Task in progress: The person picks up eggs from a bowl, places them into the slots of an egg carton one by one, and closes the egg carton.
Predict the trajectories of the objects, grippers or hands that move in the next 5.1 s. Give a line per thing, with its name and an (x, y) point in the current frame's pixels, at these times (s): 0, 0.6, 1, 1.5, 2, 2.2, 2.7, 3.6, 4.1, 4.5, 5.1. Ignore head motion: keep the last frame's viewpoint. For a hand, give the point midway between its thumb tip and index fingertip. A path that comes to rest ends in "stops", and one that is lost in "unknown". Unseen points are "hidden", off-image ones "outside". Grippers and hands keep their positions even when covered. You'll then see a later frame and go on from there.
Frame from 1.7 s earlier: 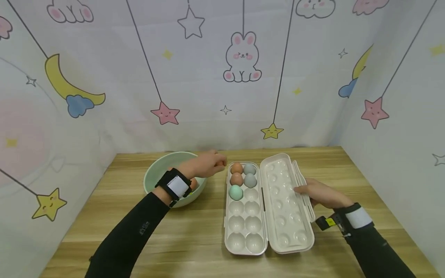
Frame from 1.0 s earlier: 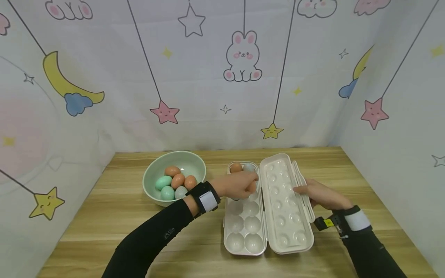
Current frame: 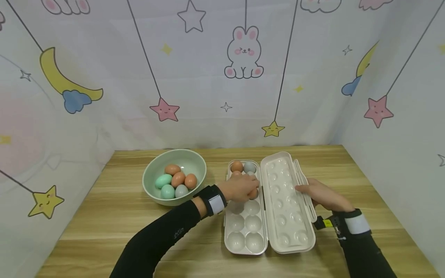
brown egg: (191, 181) (191, 181) (191, 181) (191, 181) (191, 181) (191, 181) (194, 179) (197, 165) (211, 172) (222, 184) (237, 201)
left hand: (248, 192) (247, 192) (247, 182) (212, 164) (193, 172) (191, 175) (194, 179) (197, 168) (211, 175) (224, 184) (236, 203)

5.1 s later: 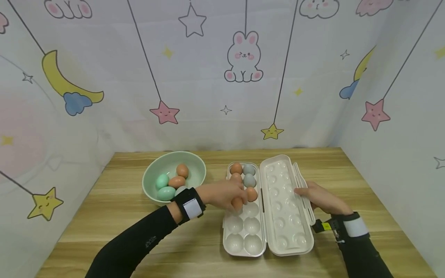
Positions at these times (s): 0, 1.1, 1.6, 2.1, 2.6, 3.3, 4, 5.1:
left hand: (235, 205) (234, 209) (235, 208) (220, 171) (195, 175) (184, 192) stops

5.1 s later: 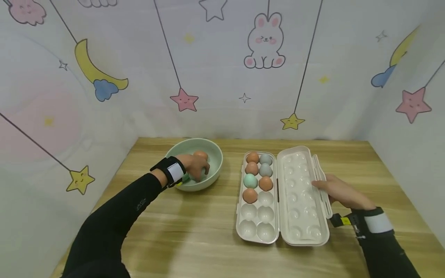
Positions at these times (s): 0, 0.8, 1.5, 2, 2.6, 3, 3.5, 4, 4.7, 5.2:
gray egg: (202, 173) (234, 174) (269, 197) (269, 200) (268, 200) (266, 197) stops
left hand: (199, 176) (230, 180) (265, 197) (265, 201) (264, 199) (264, 190) (241, 162) (208, 158) (186, 166) (187, 170)

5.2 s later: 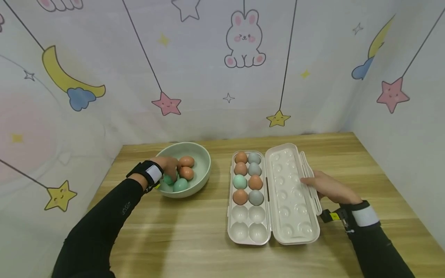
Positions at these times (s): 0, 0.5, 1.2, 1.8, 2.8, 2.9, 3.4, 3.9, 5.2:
mint green egg: (169, 178) (166, 177) (173, 169) (203, 160) (240, 202) (240, 208) (239, 216) stops
left hand: (174, 176) (175, 174) (185, 162) (204, 166) (239, 205) (239, 210) (235, 218) (235, 219) (193, 159)

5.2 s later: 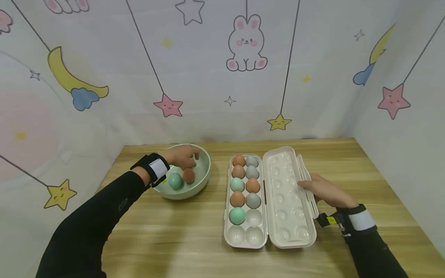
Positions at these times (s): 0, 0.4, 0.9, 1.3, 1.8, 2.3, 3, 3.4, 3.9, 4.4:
brown egg: (188, 162) (188, 162) (188, 163) (187, 163) (196, 155) (225, 178) (255, 210) (256, 218) stops
left hand: (193, 161) (192, 159) (191, 162) (189, 163) (198, 160) (228, 183) (254, 213) (255, 218) stops

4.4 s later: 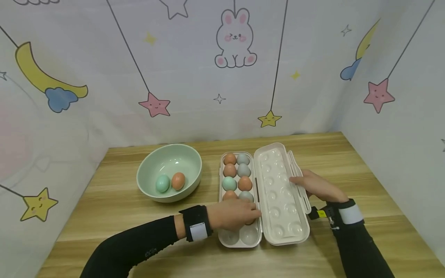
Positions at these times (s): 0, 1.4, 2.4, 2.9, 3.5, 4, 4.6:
mint green egg: (163, 183) (163, 183) (159, 183) (170, 169) (196, 171) (228, 217) (233, 240)
left hand: (247, 219) (184, 171) (164, 182) (170, 174) (197, 175) (226, 219) (230, 241)

